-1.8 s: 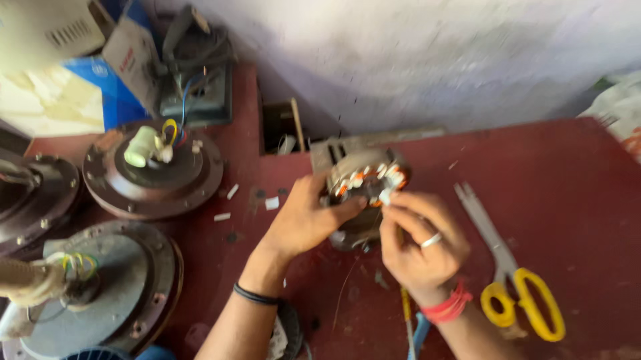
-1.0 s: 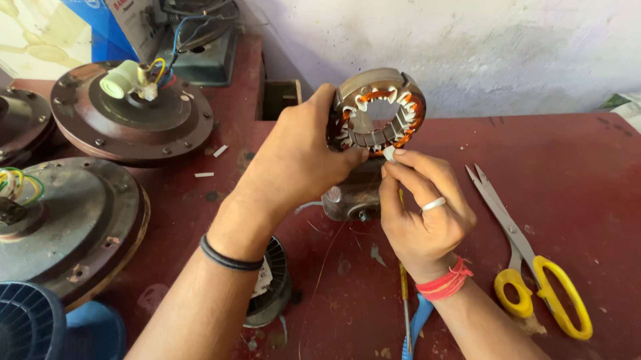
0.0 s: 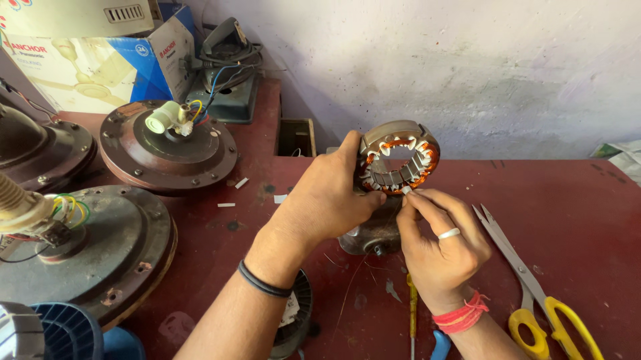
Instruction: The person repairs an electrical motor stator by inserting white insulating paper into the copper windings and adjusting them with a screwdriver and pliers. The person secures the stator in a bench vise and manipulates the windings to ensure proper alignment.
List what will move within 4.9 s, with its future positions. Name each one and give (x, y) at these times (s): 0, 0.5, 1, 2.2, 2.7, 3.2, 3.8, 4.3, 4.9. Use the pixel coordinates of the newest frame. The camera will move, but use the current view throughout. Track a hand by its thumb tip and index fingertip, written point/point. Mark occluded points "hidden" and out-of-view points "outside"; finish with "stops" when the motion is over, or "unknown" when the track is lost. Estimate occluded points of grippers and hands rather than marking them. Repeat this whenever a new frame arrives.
left hand: (381, 197)/(366, 152) (384, 198)/(365, 149) (340, 162)/(367, 114) (398, 205)/(403, 171) (403, 199)/(399, 171) (401, 200)/(399, 171) (401, 197)/(397, 170) (397, 195)/(399, 169) (400, 178)/(400, 167)
right hand: (412, 197)/(415, 191) (411, 193)/(409, 183) (410, 192)/(411, 184) (418, 196)/(420, 189) (408, 198)/(413, 193) (410, 196)/(414, 190) (410, 194)/(414, 188) (404, 196)/(408, 183) (404, 193)/(406, 180)

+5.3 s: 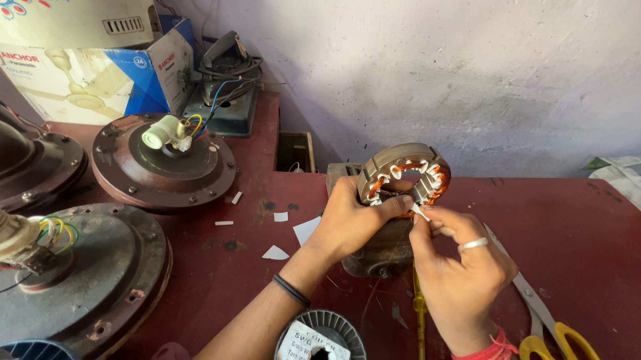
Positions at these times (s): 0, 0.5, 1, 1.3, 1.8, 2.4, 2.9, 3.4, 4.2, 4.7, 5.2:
left hand: (407, 204)/(407, 191) (411, 205)/(409, 193) (399, 200)/(407, 188) (411, 208)/(409, 190) (405, 207)/(406, 193) (410, 217)/(408, 192) (412, 220)/(407, 193) (413, 221)/(410, 195) (411, 223)/(410, 195) (403, 217)/(410, 193) (409, 203)/(409, 192)

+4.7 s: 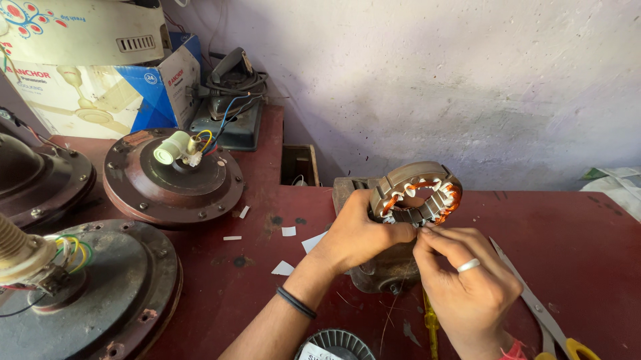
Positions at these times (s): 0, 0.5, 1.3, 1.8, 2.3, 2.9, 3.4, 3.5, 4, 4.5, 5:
left hand: (411, 232)/(417, 207) (417, 218)/(417, 207) (420, 216)/(417, 206) (416, 215)/(417, 204) (416, 213)/(417, 204) (413, 213)/(415, 204) (414, 210)/(416, 205) (409, 209)/(416, 200) (421, 227)/(415, 206) (414, 216)/(415, 205) (405, 211)/(415, 201)
right hand: (424, 232)/(430, 230) (421, 232)/(428, 224) (421, 232)/(430, 222) (421, 234)/(431, 224) (423, 234)/(430, 220) (426, 231)/(434, 219) (427, 228)/(436, 218) (428, 230)/(435, 217) (433, 230)/(443, 216) (430, 229)/(437, 220) (439, 226)/(443, 216)

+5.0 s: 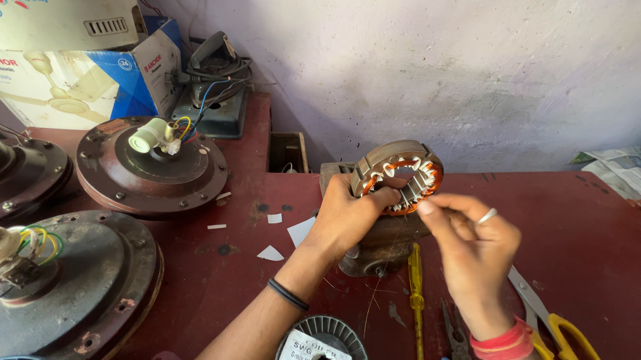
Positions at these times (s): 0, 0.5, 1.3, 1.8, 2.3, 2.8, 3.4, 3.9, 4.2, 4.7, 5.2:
yellow-handled screwdriver: (417, 306) (417, 306) (417, 306) (417, 306) (417, 306) (417, 306) (417, 306) (417, 306) (417, 306) (440, 297) (473, 304)
left hand: (393, 194)/(403, 184) (403, 196)/(402, 191) (399, 194)/(400, 189) (393, 198)/(402, 184) (405, 212)/(402, 187) (409, 209)/(407, 180) (405, 201)/(399, 176) (420, 214)/(410, 183) (425, 219)/(416, 172) (409, 219)/(395, 180) (409, 216)/(395, 170)
right hand: (427, 208)/(431, 198) (419, 207)/(443, 184) (418, 208)/(440, 182) (418, 208)/(433, 186) (417, 203)/(433, 187) (442, 212)/(441, 196) (446, 246)/(450, 224) unknown

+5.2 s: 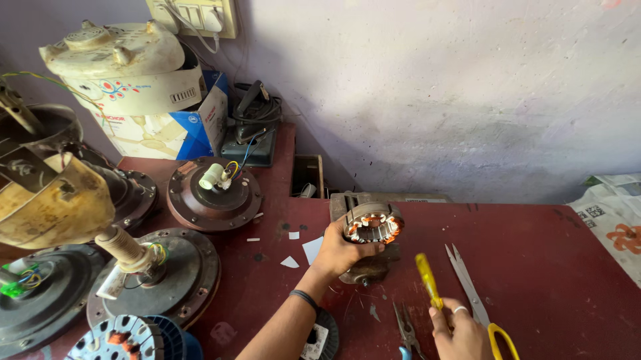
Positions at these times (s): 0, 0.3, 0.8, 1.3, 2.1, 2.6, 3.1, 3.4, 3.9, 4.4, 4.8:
yellow-handled screwdriver: (437, 303) (419, 308) (417, 294) stops
blue-handled long-nose pliers: (410, 340) (410, 340) (407, 340) (387, 270) (381, 264) (395, 258) (385, 257) stops
left hand: (382, 249)/(377, 218) (381, 252)/(377, 219) (381, 252)/(378, 223) (376, 246)/(376, 221) (375, 231)/(374, 221) (369, 248)/(374, 217) (376, 250)/(374, 221) stops
right hand: (431, 311)/(439, 308) (413, 342)/(427, 327) (410, 347)/(411, 330) (397, 272)/(381, 245) (382, 268)/(380, 258) (388, 267)/(392, 242) (382, 270)/(381, 245) (383, 272)/(384, 240) (380, 274)/(379, 241) (380, 277)/(378, 244) (376, 280)/(377, 244)

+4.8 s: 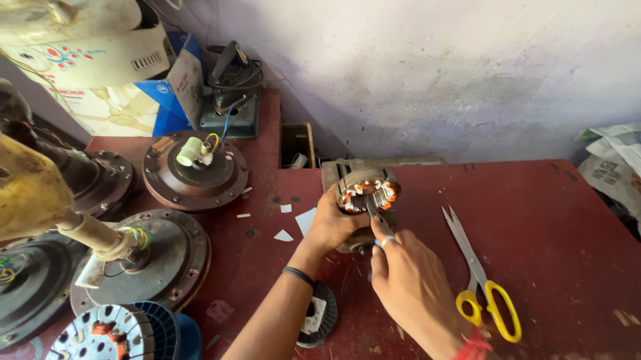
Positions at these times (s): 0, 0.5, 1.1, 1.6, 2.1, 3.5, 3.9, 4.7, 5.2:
yellow-handled screwdriver: (421, 266) (421, 266) (421, 266) (421, 266) hidden (422, 274) (458, 297) (393, 267) (346, 265)
blue-handled long-nose pliers: (379, 228) (403, 323) (391, 314) stops
left hand: (377, 217)/(369, 183) (356, 213)/(366, 182) (348, 208)/(360, 180) (350, 212)/(364, 180) (367, 212)/(370, 189) (380, 216)/(376, 190) (383, 214)/(376, 189) (384, 212)/(375, 191) (378, 208)/(374, 190)
right hand: (375, 250)/(374, 213) (400, 328)/(400, 299) (389, 271)/(386, 266) (365, 247)/(368, 255) (382, 209)/(394, 203) (431, 295)/(433, 293) (419, 251)/(432, 247) (382, 238)/(391, 238) (359, 237)/(361, 221)

